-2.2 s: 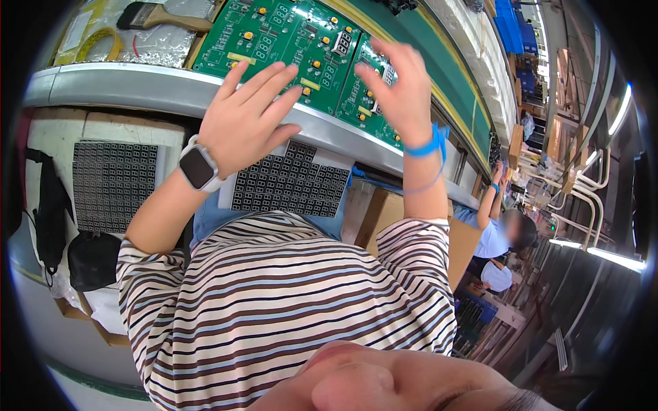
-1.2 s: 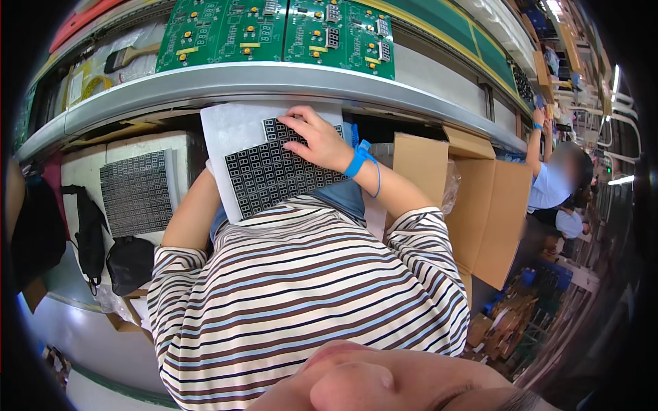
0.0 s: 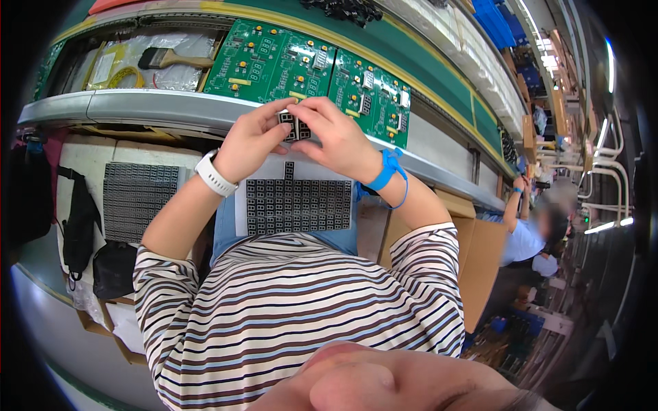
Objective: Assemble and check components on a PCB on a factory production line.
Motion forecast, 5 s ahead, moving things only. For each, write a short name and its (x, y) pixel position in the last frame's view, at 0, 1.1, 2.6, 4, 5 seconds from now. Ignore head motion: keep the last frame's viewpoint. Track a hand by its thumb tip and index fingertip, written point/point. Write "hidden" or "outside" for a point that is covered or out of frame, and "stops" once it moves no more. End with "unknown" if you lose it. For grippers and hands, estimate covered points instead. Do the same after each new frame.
seven-segment display module: hidden hidden (288, 43) (272, 46) (272, 46)
left hand: (289, 128)/(294, 104) (286, 101)/(292, 74) (315, 135)/(304, 103) (247, 171)/(236, 147) (262, 182)/(253, 155)
right hand: (298, 145)/(291, 110) (323, 102)/(322, 78) (283, 54)/(287, 33) (285, 165)/(295, 152) (296, 171)/(300, 160)

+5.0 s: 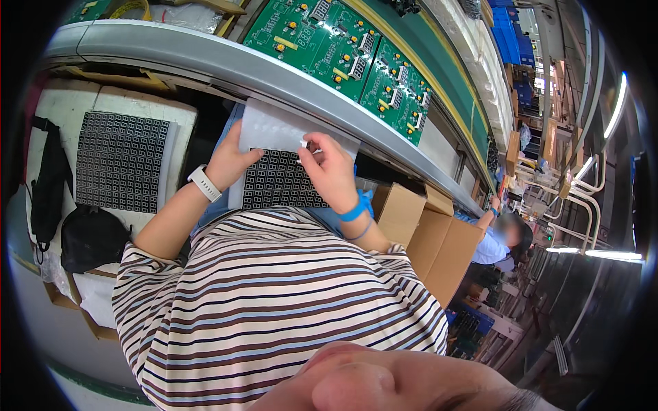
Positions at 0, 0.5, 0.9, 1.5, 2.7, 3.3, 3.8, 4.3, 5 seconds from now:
white foam sheet of digit displays: (288, 164) (303, 166) (294, 168) (294, 168) (283, 192) (454, 43) (429, 49) (414, 24) (422, 19)
seven-segment display module: (309, 149) (317, 38) (317, 38) (316, 42) hidden hidden (335, 42) stops
left hand: (262, 151)/(255, 120) (263, 147)/(254, 115) (316, 128)/(316, 87) (327, 126)/(320, 86) (218, 197)/(221, 176) (418, 9)/outside (403, 26)/(407, 19) outside outside
right hand: (305, 146)/(311, 135) (315, 55)/(322, 28) (313, 53)/(322, 27) (311, 56)/(322, 33) (339, 185)/(324, 176) (471, 80)/(469, 69) (457, 80)/(456, 73) (447, 57)/(446, 51) outside

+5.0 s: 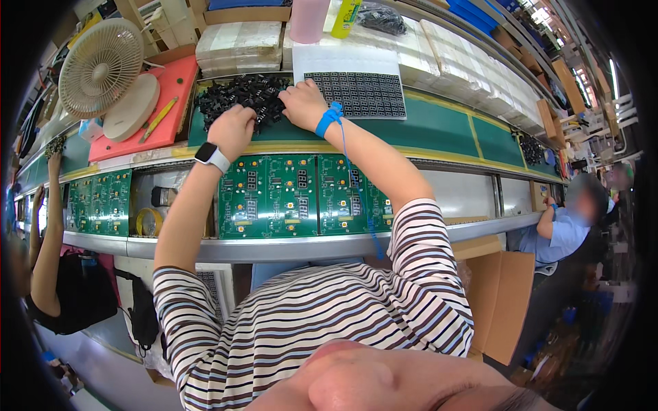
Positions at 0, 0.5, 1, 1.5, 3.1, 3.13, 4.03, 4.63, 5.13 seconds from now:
green circuit board panel: (355, 193) (355, 193) (355, 193) (355, 193) (355, 193) (355, 193) (355, 193) (355, 193) (397, 208)
green circuit board panel: (267, 195) (267, 195) (267, 195) (267, 195) (267, 195) (267, 195) (267, 195) (267, 195) (344, 198)
green circuit board panel: (83, 204) (83, 204) (83, 204) (83, 204) (83, 204) (83, 204) (83, 204) (83, 204) (98, 209)
small black connector: hidden (255, 119) (276, 171) (274, 197) (280, 197) (280, 197) (280, 197) (280, 197) hidden
small black connector: hidden (284, 102) (311, 148) (334, 197) (333, 196) (333, 196) (333, 196) (333, 196) hidden
small black connector: hidden hidden hidden hidden (215, 165) (213, 168) (228, 196) (237, 194) hidden
small black connector: hidden hidden hidden hidden (370, 177) (374, 183) (378, 190) (381, 195) hidden
left hand: (252, 121)/(252, 119) (252, 134)/(251, 124) (273, 178)/(274, 164) (270, 201)/(274, 191) (216, 169)/(215, 153) (212, 175)/(211, 160) (227, 199)/(226, 190) (219, 199)/(218, 183) (104, 202)/(93, 203)
right hand: (284, 111)/(285, 101) (283, 112)/(279, 107) (306, 154)/(299, 142) (332, 202)/(329, 192) (364, 179)/(359, 167) (374, 188)/(368, 176) (357, 208)/(354, 193) (227, 264)/(207, 240) (315, 250)/(311, 229)

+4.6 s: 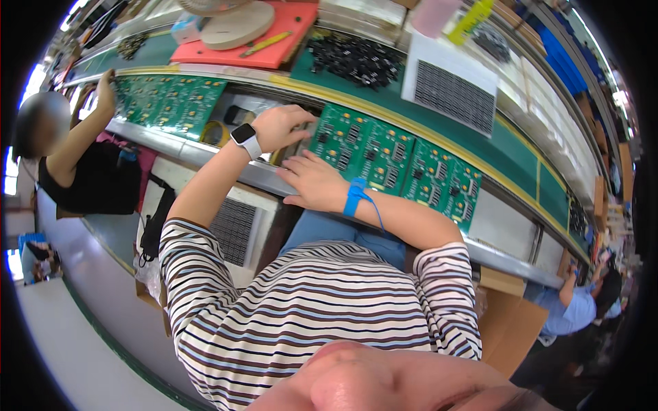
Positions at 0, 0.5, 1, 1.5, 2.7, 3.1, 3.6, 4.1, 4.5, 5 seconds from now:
green circuit board panel: (442, 185) (479, 199) (559, 238) (559, 238) (559, 238) hidden hidden hidden hidden hidden
green circuit board panel: (362, 152) (431, 177) (524, 230) (573, 254) stops
green circuit board panel: (193, 106) (193, 106) (245, 118) (346, 147) (351, 151) stops
green circuit board panel: (151, 100) (160, 107) (184, 106) (262, 119) stops
bunch of black digit displays: hidden hidden hidden hidden (414, 100) (414, 100) (411, 98) (411, 93) (397, 113) (378, 144)
left hand: (304, 135)/(309, 120) (169, 103)/(155, 101) (183, 103)/(175, 97) (264, 128)/(254, 110) (410, 98)/(412, 79) (408, 100)/(411, 79) (394, 107)/(399, 87) (393, 101)/(400, 83) (388, 127)/(397, 102) (371, 153)/(378, 132)
right hand: (285, 199)/(277, 168) (376, 218)/(379, 198) (493, 228)/(497, 223) (475, 117)/(492, 112) (416, 114)/(422, 90) (413, 115)/(420, 94) (412, 112)/(418, 94) (414, 109)/(417, 91) (399, 127)/(399, 102) (385, 157)/(391, 137)

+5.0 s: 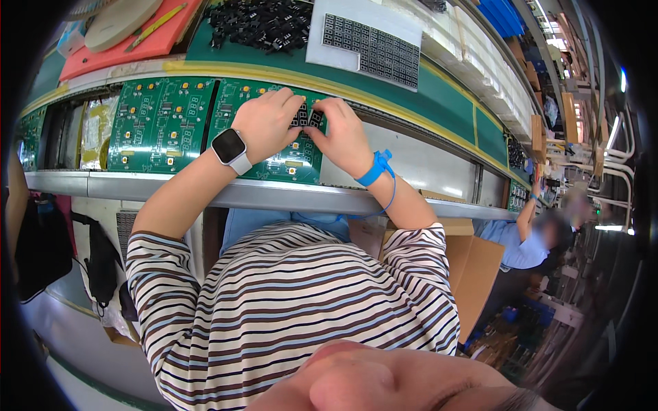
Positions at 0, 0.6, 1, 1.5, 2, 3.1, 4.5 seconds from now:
bunch of black digit displays: (301, 117) (291, 145) (288, 144) (288, 142) (288, 143) (288, 147) (287, 149)
seven-segment display module: hidden hidden hidden hidden hidden (285, 148) (310, 155)
left hand: (294, 128)/(299, 104) (283, 158)/(290, 132) (284, 153)/(289, 131) (284, 153)/(286, 130) (283, 154)/(288, 130) (292, 157)/(300, 120) (286, 160)/(287, 137)
right hand: (310, 129)/(315, 107) (315, 132)/(319, 114) (317, 133)/(320, 115) (317, 132)/(321, 116) (319, 132)/(321, 116) (304, 158)/(299, 136) (321, 166)/(322, 150)

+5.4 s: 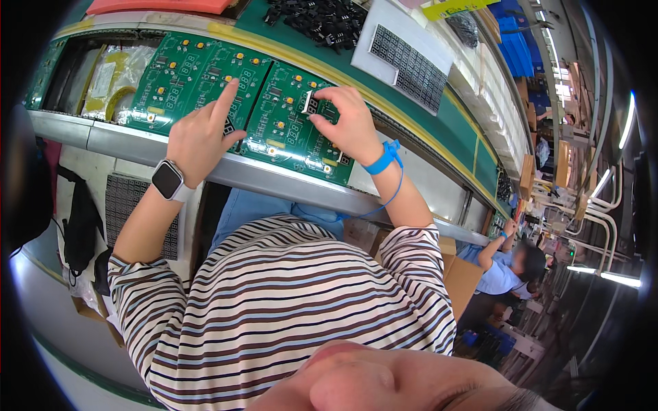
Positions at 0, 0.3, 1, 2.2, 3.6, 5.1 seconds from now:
green circuit board panel: (200, 90) (217, 94) (223, 98) stops
bunch of black digit displays: (228, 127) (251, 138) hidden hidden hidden hidden
seven-segment display module: (311, 103) (323, 105) (330, 111) stops
seven-segment display module: hidden hidden hidden (322, 143) (326, 145) (295, 141)
left hand: (237, 137)/(236, 78) (259, 146)/(264, 92) (301, 172)/(321, 136) (306, 180)/(310, 133) unknown
right hand: (315, 118)/(320, 99) (326, 119)/(330, 101) (333, 122)/(336, 106) (326, 160)/(326, 136) (328, 158)/(330, 140) (391, 92)/(398, 77)

